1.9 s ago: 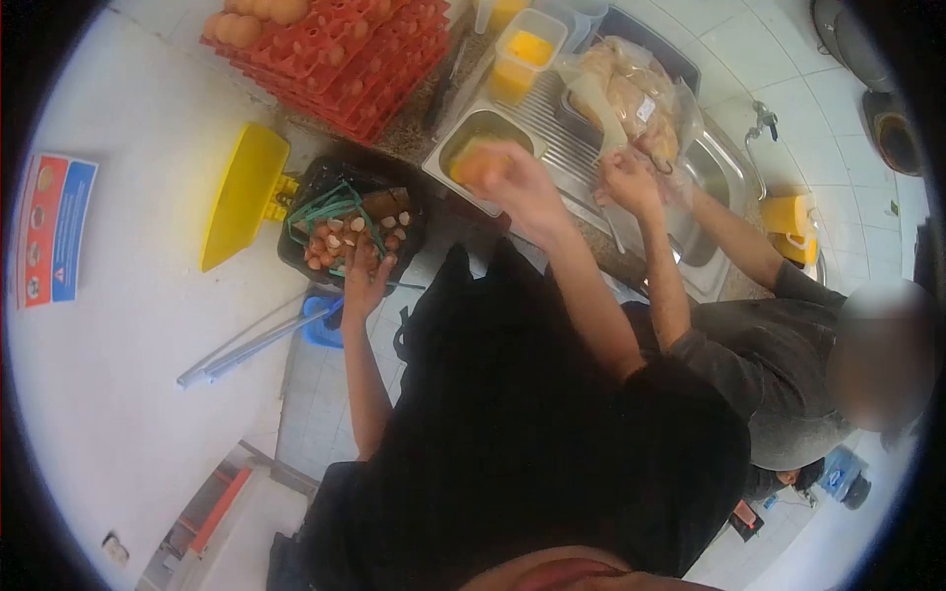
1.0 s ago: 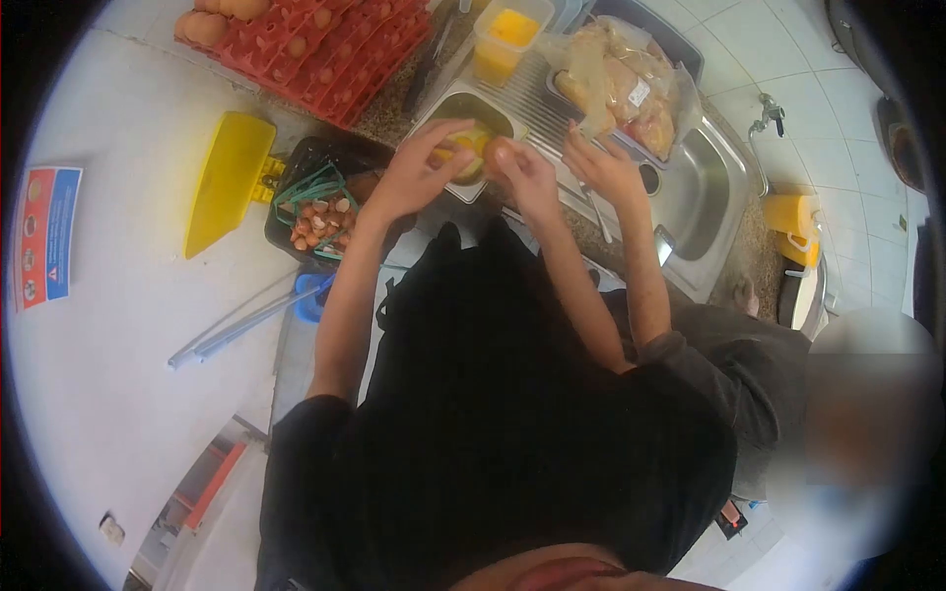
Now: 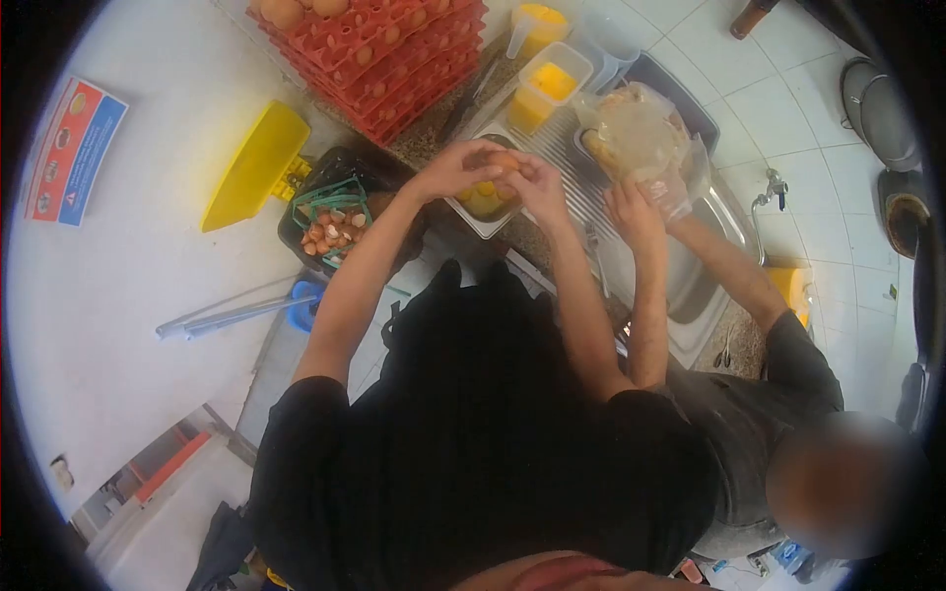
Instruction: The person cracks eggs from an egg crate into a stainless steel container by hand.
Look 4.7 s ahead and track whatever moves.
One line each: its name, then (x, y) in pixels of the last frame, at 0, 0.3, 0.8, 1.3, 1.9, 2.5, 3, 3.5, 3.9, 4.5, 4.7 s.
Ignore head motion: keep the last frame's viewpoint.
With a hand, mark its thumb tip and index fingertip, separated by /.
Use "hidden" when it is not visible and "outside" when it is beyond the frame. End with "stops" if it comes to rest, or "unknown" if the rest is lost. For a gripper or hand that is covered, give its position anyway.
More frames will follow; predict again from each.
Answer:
brown egg: (503, 161) (501, 162) (501, 159) (381, 194) hidden hidden hidden hidden hidden hidden hidden
brown egg: hidden hidden hidden hidden hidden (561, 223) (555, 208) (500, 158) stops
left hand: (501, 169)/(507, 154) (495, 172)/(498, 152) (489, 173)/(500, 148) (375, 217)/(363, 170) (370, 306)/(349, 287) (392, 233)/(383, 203) (504, 196)/(510, 170) (497, 164)/(501, 146) (496, 166)/(499, 147) (494, 173)/(498, 151) (495, 174)/(497, 150)
right hand: (503, 171)/(504, 153) (497, 172)/(496, 152) (511, 174)/(501, 147) (394, 191)/(398, 174) outside (546, 228)/(567, 221) (557, 205)/(561, 202) (503, 165)/(502, 146) (499, 167)/(496, 146) (502, 179)/(498, 155) (503, 179)/(500, 155)

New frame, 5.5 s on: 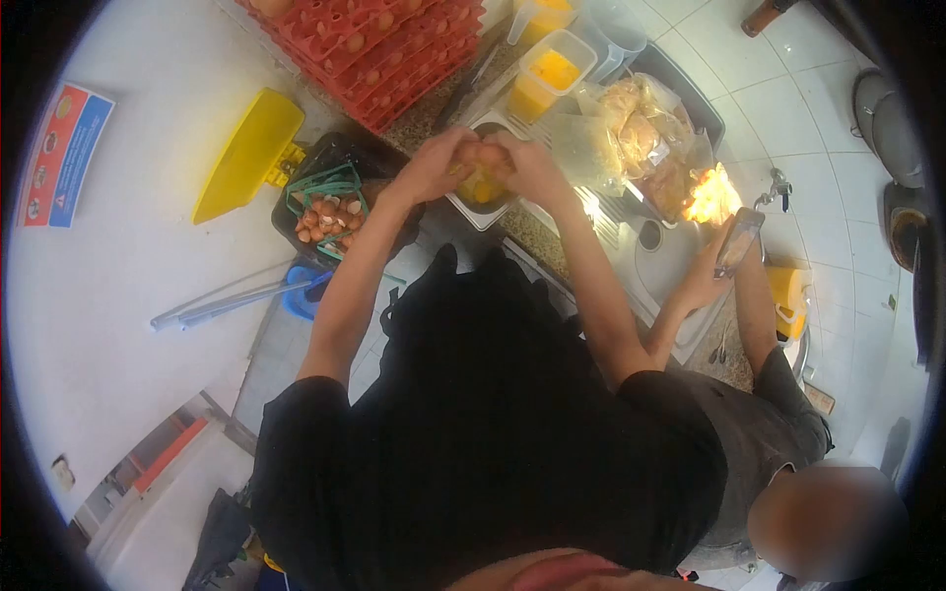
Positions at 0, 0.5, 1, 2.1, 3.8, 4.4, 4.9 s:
left hand: (471, 169)/(474, 137) (347, 268)/(311, 238) (357, 257)/(338, 235) (501, 190)/(509, 161) (337, 248)/(304, 205) unknown
right hand: (495, 172)/(490, 145) outside outside (552, 202)/(560, 196) (325, 143)/(350, 112) unknown

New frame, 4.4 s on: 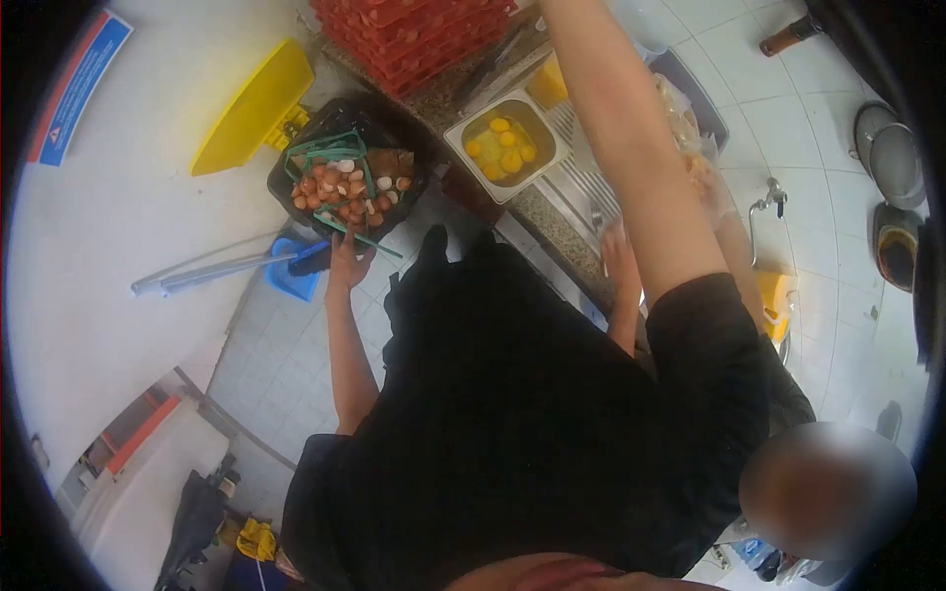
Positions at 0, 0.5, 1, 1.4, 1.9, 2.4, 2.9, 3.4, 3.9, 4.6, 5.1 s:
brown egg: hidden (570, 27) (565, 197) (551, 208) (562, 198) (567, 171) (528, 132) (526, 132) (535, 121) hidden hidden

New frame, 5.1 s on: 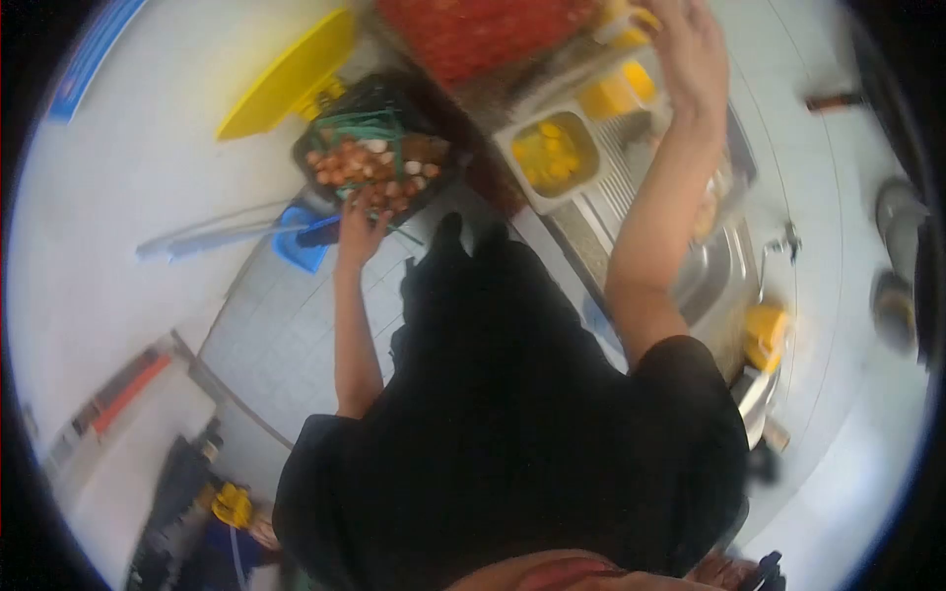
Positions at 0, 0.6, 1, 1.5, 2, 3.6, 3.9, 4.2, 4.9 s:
brown egg: hidden (593, 211) (615, 182) (583, 146) (575, 143) hidden hidden hidden hidden
brown egg: hidden hidden hidden hidden hidden hidden (651, 173) (602, 223) (609, 158)
left hand: (388, 213)/(370, 184) (509, 151)/(508, 118) (612, 188)/(625, 163) (585, 157)/(590, 137) (570, 156)/(580, 133) unknown
right hand: outside (583, 215)/(602, 212) (630, 185)/(612, 175) (584, 157)/(586, 136) (574, 160)/(574, 134) unknown

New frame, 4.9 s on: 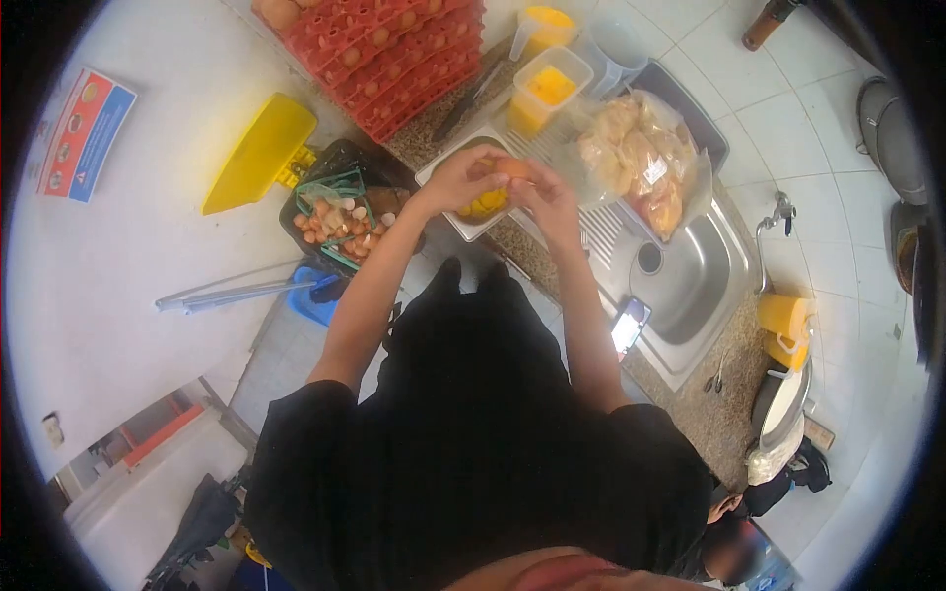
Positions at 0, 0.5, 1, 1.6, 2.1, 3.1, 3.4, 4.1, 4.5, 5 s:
brown egg: (511, 170) (497, 163) (496, 161) (483, 164) (351, 177) hidden hidden hidden hidden hidden
brown egg: hidden hidden hidden hidden hidden hidden hidden (523, 242) (514, 183) (482, 162)
left hand: (506, 181)/(510, 162) (492, 173)/(499, 153) (486, 172)/(495, 155) (472, 175)/(484, 151) (352, 196)/(335, 160) unknown
right hand: (517, 179)/(519, 163) (498, 174)/(498, 153) (493, 174)/(497, 153) (500, 177)/(490, 166) (361, 181)/(355, 159) unknown

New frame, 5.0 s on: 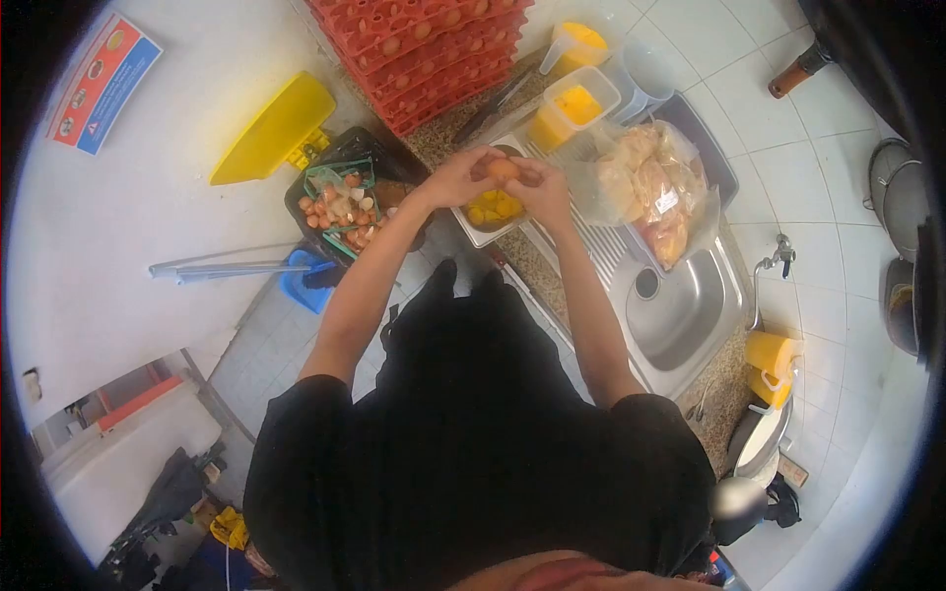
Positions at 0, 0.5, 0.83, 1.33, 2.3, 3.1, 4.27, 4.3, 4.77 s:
brown egg: (503, 171) (507, 175) (505, 174) (351, 196) hidden hidden hidden hidden hidden
brown egg: hidden hidden hidden hidden hidden (545, 251) (453, 182) (438, 184) hidden
left hand: (499, 181)/(503, 158) (501, 188)/(509, 163) (494, 190)/(506, 165) (357, 227)/(342, 187) (360, 286)/(346, 269) (496, 220)/(505, 194) (437, 196)/(446, 167) (424, 198)/(430, 169) (353, 245)/(321, 211)
right hand: (505, 181)/(510, 160) (509, 189)/(513, 167) (519, 191)/(511, 167) (364, 195)/(363, 173) outside (535, 254)/(550, 244) (467, 193)/(472, 173) (452, 195)/(458, 174) (382, 14)/(397, 9)

